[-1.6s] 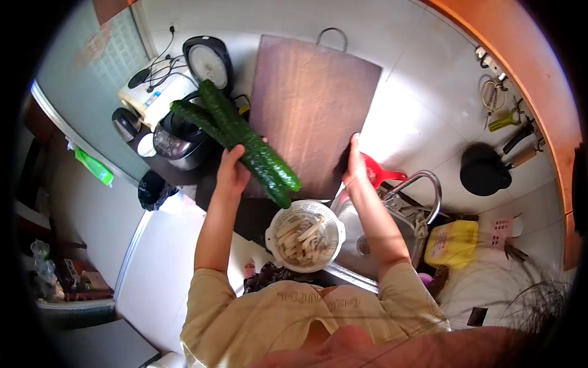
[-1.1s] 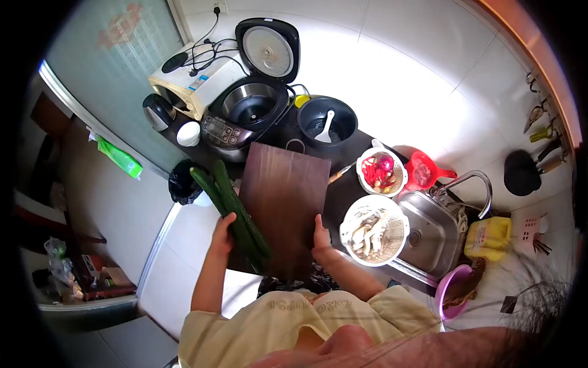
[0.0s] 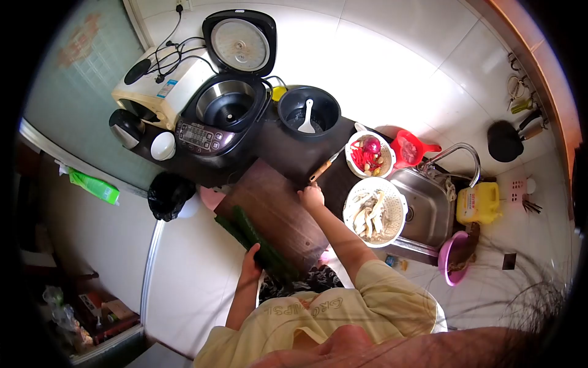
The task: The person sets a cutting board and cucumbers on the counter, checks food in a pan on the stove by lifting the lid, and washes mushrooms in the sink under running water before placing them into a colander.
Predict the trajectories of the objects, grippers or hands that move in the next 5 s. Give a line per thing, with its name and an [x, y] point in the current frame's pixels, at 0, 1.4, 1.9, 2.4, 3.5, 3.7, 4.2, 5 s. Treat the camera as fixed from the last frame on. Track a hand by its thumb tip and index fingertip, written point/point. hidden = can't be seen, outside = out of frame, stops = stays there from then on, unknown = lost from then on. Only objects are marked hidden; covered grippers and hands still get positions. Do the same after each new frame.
wooden cutting board: [274, 217] [297, 201] [300, 189] stops
bunch of green cucumbers: [257, 243] [286, 225] [303, 185] stops
large white plastic colander: [375, 212] [403, 218] [400, 218] [396, 213] [378, 219] stops
pile of pale mushrooms: [370, 215] [399, 222] [395, 222] [390, 216] [375, 221] stops
metal ladle with wooden handle: [333, 158] [333, 143] stops
round metal sink stopper: hidden hidden hidden hidden [438, 173] [440, 175] [419, 204] [414, 212]
left hand: [257, 245]/[261, 240] [286, 218]/[287, 216] [300, 201]/[295, 201] [299, 213]/[294, 191] [334, 196]/[342, 183] [374, 211]/[377, 202] [410, 221]/[412, 217] [396, 218]/[394, 214]
right hand: [298, 192]/[307, 191] [406, 249]/[403, 249] [407, 246]/[403, 248] [402, 242]/[398, 244] [434, 214]/[431, 214] [438, 181]/[438, 178] [416, 208]/[418, 204] [425, 180]/[434, 169]

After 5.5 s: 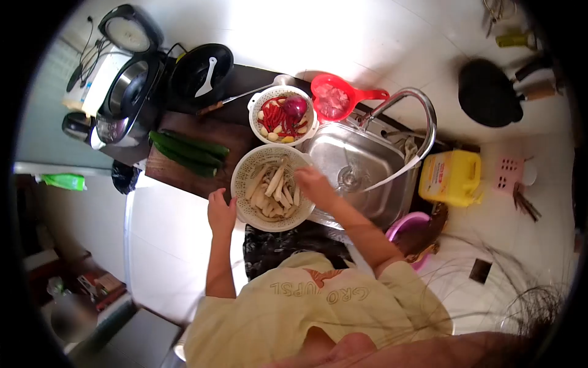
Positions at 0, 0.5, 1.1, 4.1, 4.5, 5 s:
large white plastic colander: [274, 188] [288, 194] [344, 179] stops
pile of pale mushrooms: [273, 191] [284, 198] [340, 180] stops
left hand: [234, 198]/[223, 190] [255, 207]/[247, 201] [317, 172]/[319, 166] unknown
right hand: [298, 182]/[298, 176] [323, 205]/[331, 189] [360, 204]/[367, 198] unknown

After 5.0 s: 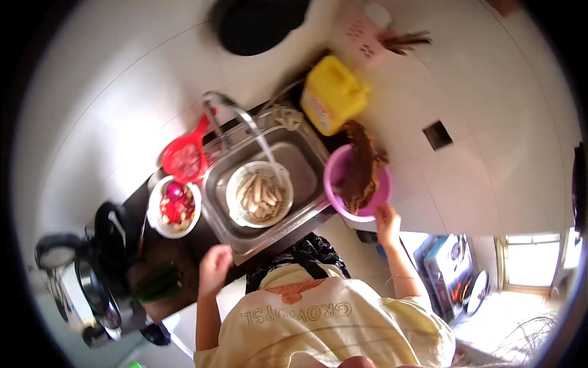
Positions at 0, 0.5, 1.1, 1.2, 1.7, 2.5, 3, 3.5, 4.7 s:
left hand: [226, 256]/[230, 253] [237, 295]/[235, 292] [315, 296]/[310, 291] [331, 299]/[326, 294] [377, 293]/[372, 288] [497, 313]/[497, 309] unknown
right hand: [378, 211]/[377, 206] [364, 351]/[362, 348] outside outside [431, 367]/[428, 366] [492, 343]/[493, 339] unknown

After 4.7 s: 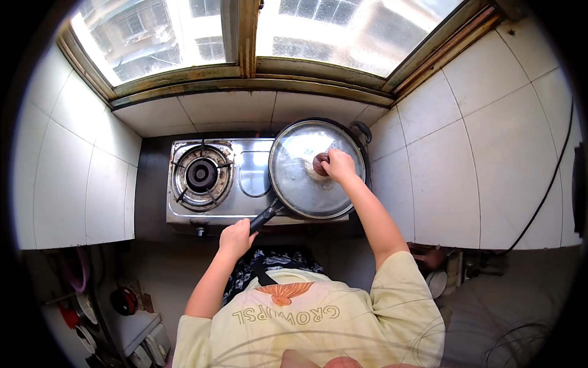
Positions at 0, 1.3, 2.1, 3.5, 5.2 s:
glass pan lid with brown knob: [317, 169] [320, 169] [320, 169] [372, 142] [350, 143]
left hand: [255, 234]/[247, 227] [214, 242]/[203, 230] [225, 280]/[221, 279] [267, 204]/[265, 203] [206, 226]/[206, 227]
right hand: [325, 162]/[331, 159] [350, 200]/[353, 197] [325, 250]/[325, 249] [389, 138]/[385, 137] [371, 132]/[370, 133]

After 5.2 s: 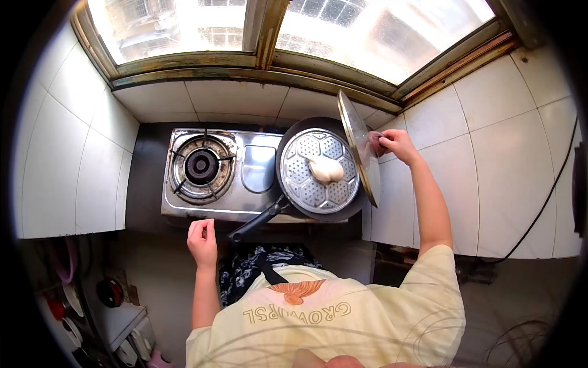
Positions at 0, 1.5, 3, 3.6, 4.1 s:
glass pan lid with brown knob: [359, 147] [323, 169] [322, 175] stops
left hand: [211, 221]/[211, 222] [202, 228]/[203, 228] [215, 311]/[214, 313] [204, 355]/[204, 356] [192, 365]/[196, 364]
right hand: [381, 139]/[379, 140] [334, 163]/[338, 161] [313, 289]/[314, 287] [251, 318]/[253, 314] [176, 311]/[178, 306]

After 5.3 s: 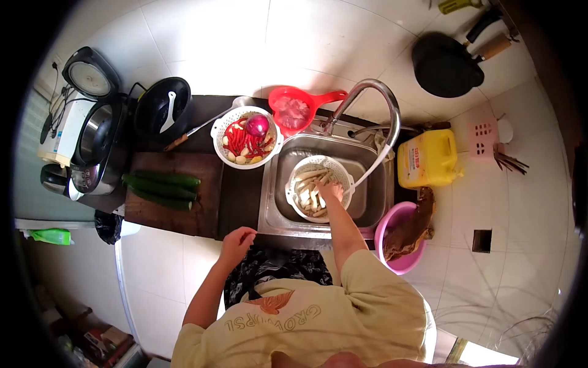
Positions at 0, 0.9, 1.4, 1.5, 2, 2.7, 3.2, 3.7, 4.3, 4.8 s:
large white plastic colander: [319, 188] [313, 186] [346, 185] [347, 188] [367, 190] [351, 198] [364, 196] [339, 194] [347, 178] [360, 178]
pile of pale mushrooms: [312, 190] [308, 186] [340, 187] [337, 187] [325, 167] stops
left hand: [252, 236]/[254, 234] [255, 225]/[257, 224] [255, 224]/[257, 222] [256, 224]/[259, 223] [255, 225]/[257, 224] [298, 200]/[298, 203] [332, 207]/[332, 193] [309, 202]/[306, 184] [313, 186]/[317, 173] [371, 175]/[373, 170]
right hand: [317, 184]/[333, 184] [333, 201]/[338, 198] [369, 166]/[372, 167] [367, 167]/[371, 167] [382, 157]/[384, 156] [384, 197]/[384, 197] [338, 179]/[342, 174] [337, 178]/[339, 178] [380, 188]/[373, 183] [361, 190]/[388, 182]

